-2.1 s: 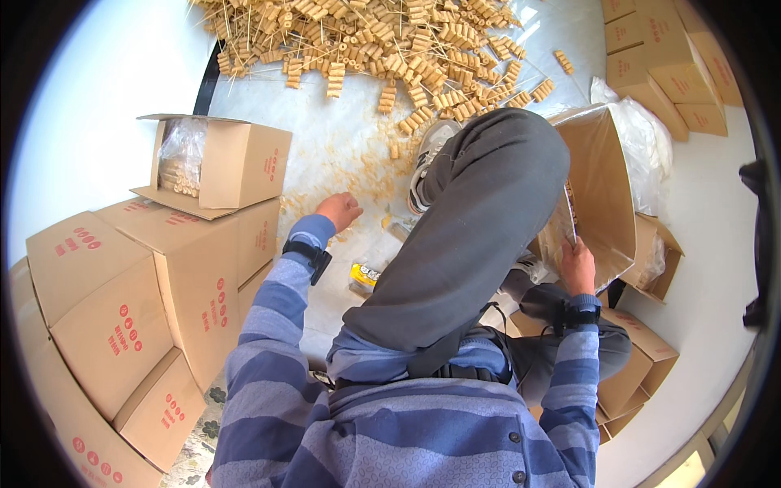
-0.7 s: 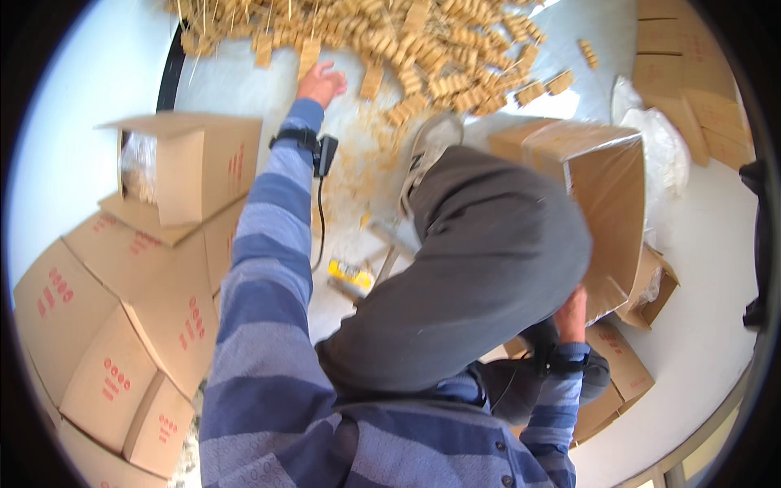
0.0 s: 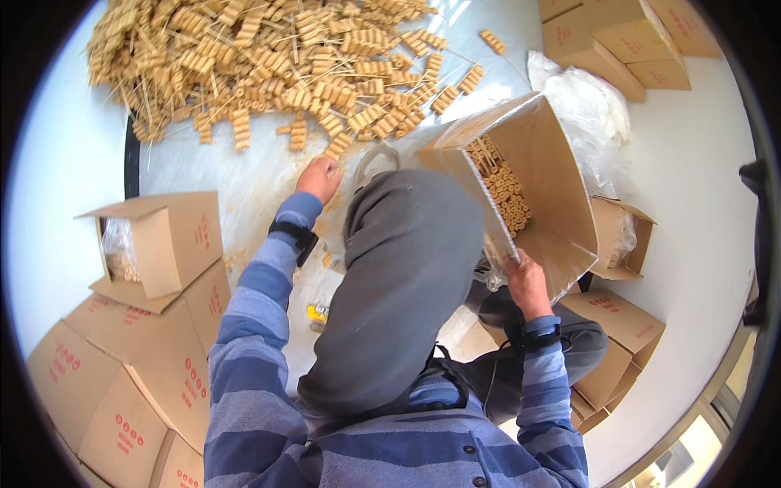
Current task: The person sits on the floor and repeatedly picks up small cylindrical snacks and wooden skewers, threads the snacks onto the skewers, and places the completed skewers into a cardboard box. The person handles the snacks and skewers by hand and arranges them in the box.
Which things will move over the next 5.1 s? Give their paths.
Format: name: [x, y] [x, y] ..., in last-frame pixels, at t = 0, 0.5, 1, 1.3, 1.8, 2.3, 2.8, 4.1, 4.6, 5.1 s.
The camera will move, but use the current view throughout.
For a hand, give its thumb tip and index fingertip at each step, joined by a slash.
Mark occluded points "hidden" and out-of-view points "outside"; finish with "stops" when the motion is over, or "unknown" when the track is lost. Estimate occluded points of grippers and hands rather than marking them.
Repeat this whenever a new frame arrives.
open plastic-lined cardboard box: [519, 195] [508, 199] [503, 201] [505, 201] [509, 194] [514, 188] stops
bunch of snack-roll skewers: hidden hidden hidden hidden [387, 85] [374, 21] [425, 69] [580, 181] [578, 142] [577, 129]
left hand: [341, 173]/[334, 168] [429, 107]/[418, 79] [406, 110]/[404, 88] [400, 107]/[397, 95] [384, 62]/[376, 62] outside [490, 220]/[532, 204] [341, 91]/[333, 94] [324, 38]/[325, 26] [463, 209]/[538, 167]
right hand: [507, 260]/[507, 251] [506, 281]/[507, 256] [502, 284]/[501, 258] [504, 281]/[503, 255] [501, 267]/[504, 250] [506, 203]/[478, 190] [523, 156]/[463, 137] [557, 213]/[530, 214] [551, 160]/[496, 171] [543, 127]/[479, 110]

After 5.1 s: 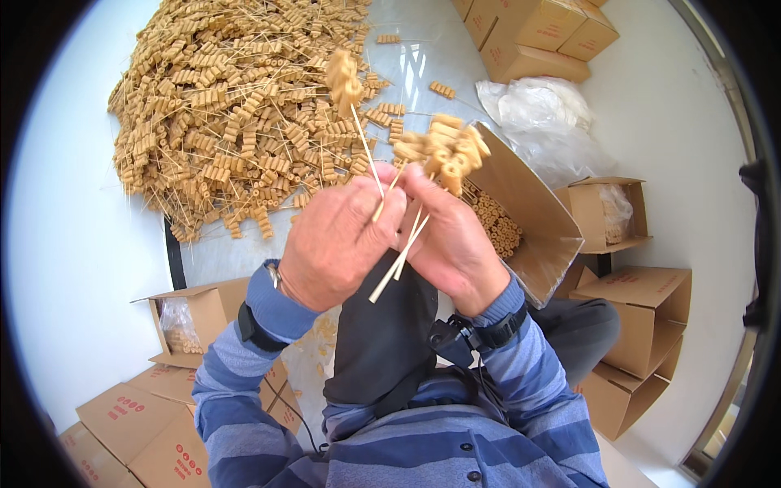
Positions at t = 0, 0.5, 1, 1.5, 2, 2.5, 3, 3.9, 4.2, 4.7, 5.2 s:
bunch of snack-roll skewers: [445, 149] [461, 139] [523, 170] [454, 142] [454, 107] [481, 111] [505, 135] [514, 248] [514, 276] [516, 306] [493, 306]
left hand: [379, 226]/[398, 187] [384, 278]/[407, 251] [341, 270]/[326, 259] [290, 273]/[280, 257] [359, 142]/[380, 125] [333, 177]/[321, 169] [351, 199]/[345, 202] [480, 305]/[488, 298] [425, 243]/[447, 210] [451, 283]/[487, 244] [419, 273]/[473, 258]
right hand: [422, 160]/[379, 169] [431, 199]/[416, 179] [529, 220]/[528, 222] [470, 176]/[458, 199] [464, 139]/[455, 160] [487, 142]/[479, 157] [509, 169]/[500, 185] [499, 291]/[471, 296] [506, 323]/[480, 330] [501, 347]/[472, 357] [501, 341]/[469, 344]

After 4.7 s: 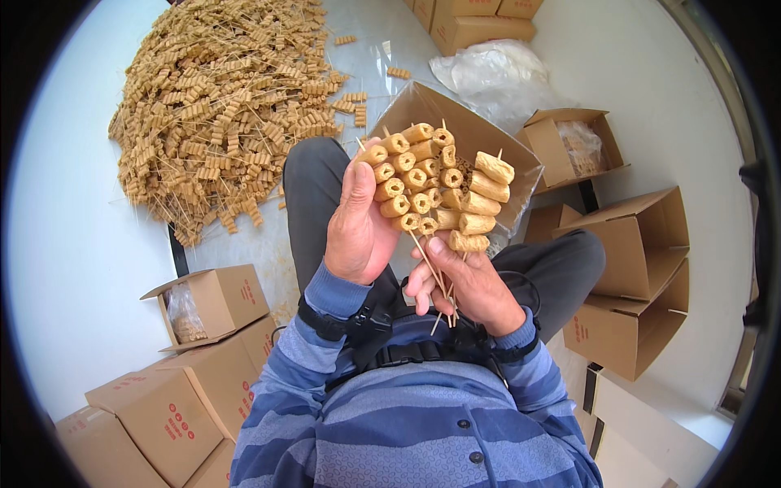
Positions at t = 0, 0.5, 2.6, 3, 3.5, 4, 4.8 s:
bunch of snack-roll skewers: [433, 189] [421, 202] [394, 214] [382, 223] [383, 225] [376, 209] [370, 194]
left hand: [352, 163]/[391, 140] [339, 173]/[391, 161] [330, 191]/[391, 166] [316, 199]/[378, 169] [330, 196]/[403, 173] [319, 188]/[379, 157] [348, 198]/[361, 156]
right hand: [435, 237]/[414, 257] [439, 238]/[416, 253] [432, 247]/[437, 237] [418, 255]/[417, 252] [415, 260]/[415, 264] [416, 256]/[455, 176] [367, 241]/[395, 164]

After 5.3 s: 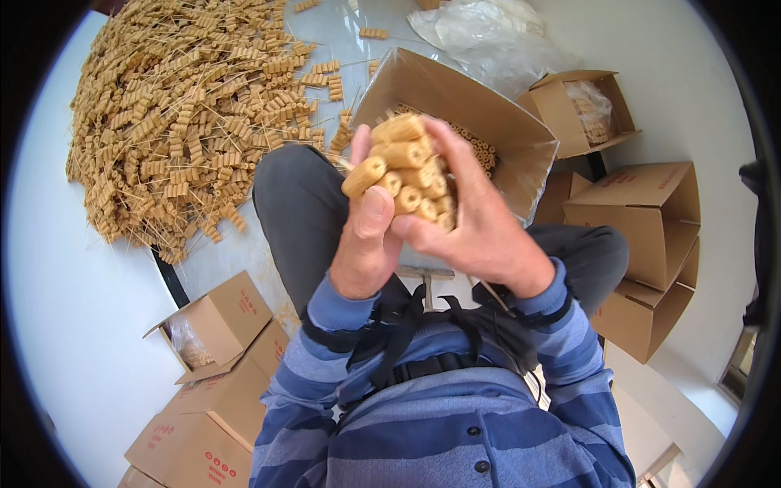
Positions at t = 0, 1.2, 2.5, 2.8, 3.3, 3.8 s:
bunch of snack-roll skewers: [403, 173] [404, 152] [397, 156] [393, 139] [394, 134] [391, 145]
left hand: [348, 182]/[360, 131] [306, 201]/[297, 194] [303, 132]/[308, 117] [378, 136]/[392, 132] [384, 160]/[391, 157] [378, 174]/[378, 175]
right hand: [406, 218]/[434, 116] [398, 168]/[395, 130] [389, 146]/[395, 134] [393, 139]/[392, 138] [390, 132]/[388, 137] [401, 134]/[398, 136]

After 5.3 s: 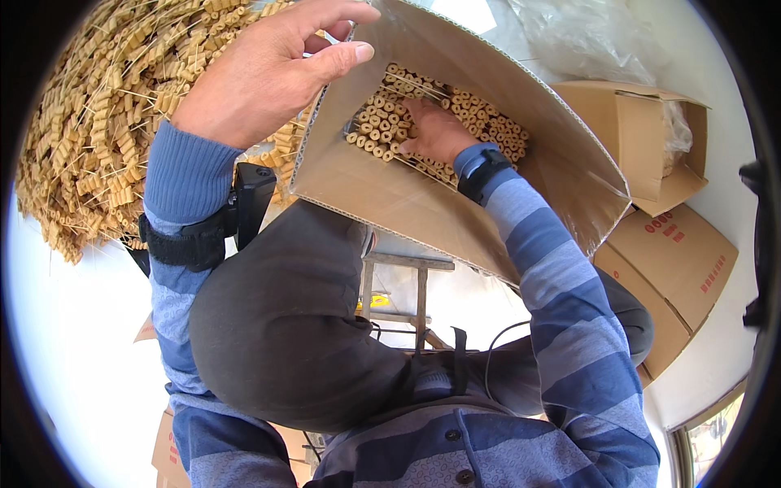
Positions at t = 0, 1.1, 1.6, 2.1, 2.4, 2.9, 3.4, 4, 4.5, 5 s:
open plastic-lined cardboard box: [458, 140] [456, 141] [452, 143] [451, 140] [451, 137] [458, 137] [465, 130] [483, 111] [480, 117] [480, 117]
bunch of snack-roll skewers: [384, 122] [378, 120] [380, 118] [381, 118] [373, 123] [375, 128] [377, 135] [400, 141] hidden hidden
left hand: [363, 53]/[370, 22] [344, 65]/[323, 39] [345, 69]/[322, 53] [349, 68]/[325, 51] [348, 70]/[332, 48] [349, 71]/[331, 52] [351, 78]/[333, 63] [322, 67]/[306, 50] [259, 155]/[228, 165] [325, 121]/[340, 138]
right hand: [406, 144]/[407, 104] [397, 109]/[396, 92] [397, 154]/[403, 161] [413, 107]/[418, 98] [396, 113]/[395, 106] [383, 122]/[394, 105] [379, 128]/[388, 104] [391, 128]/[397, 96] [482, 187]/[480, 159] [449, 265]/[436, 235]

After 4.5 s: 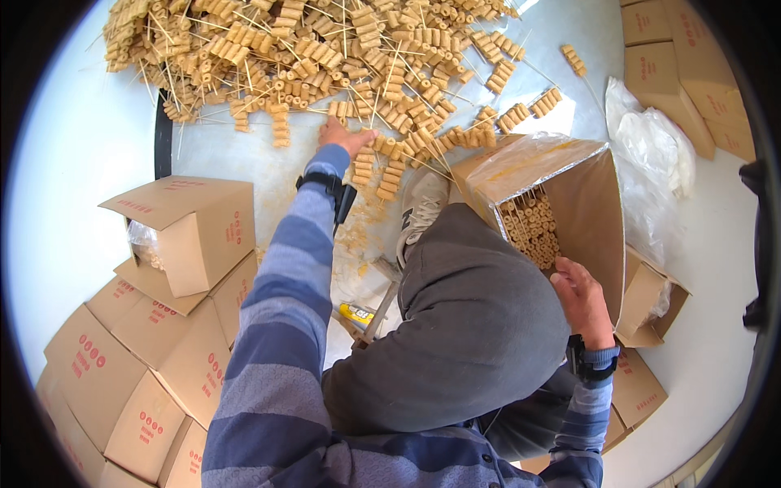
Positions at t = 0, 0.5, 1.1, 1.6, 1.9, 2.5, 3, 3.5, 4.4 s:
bunch of snack-roll skewers: hidden [407, 143] [400, 113] [411, 43] [696, 113] [731, 161] [710, 145] [712, 159] [699, 376]
left hand: [373, 133]/[331, 116] [448, 152]/[445, 172] [424, 155]/[429, 170] [434, 175]/[459, 185] [586, 241]/[582, 236] [401, 183]/[385, 169] [378, 152]/[358, 144] [392, 121]/[369, 122] [586, 432]/[623, 432]
right hand: [557, 280]/[560, 261] [530, 320]/[532, 296] [564, 312]/[566, 290] [577, 244]/[563, 207] [592, 180]/[536, 199] [681, 202]/[652, 184] [656, 204]/[622, 192] [658, 220]/[629, 208] [639, 405]/[608, 385]

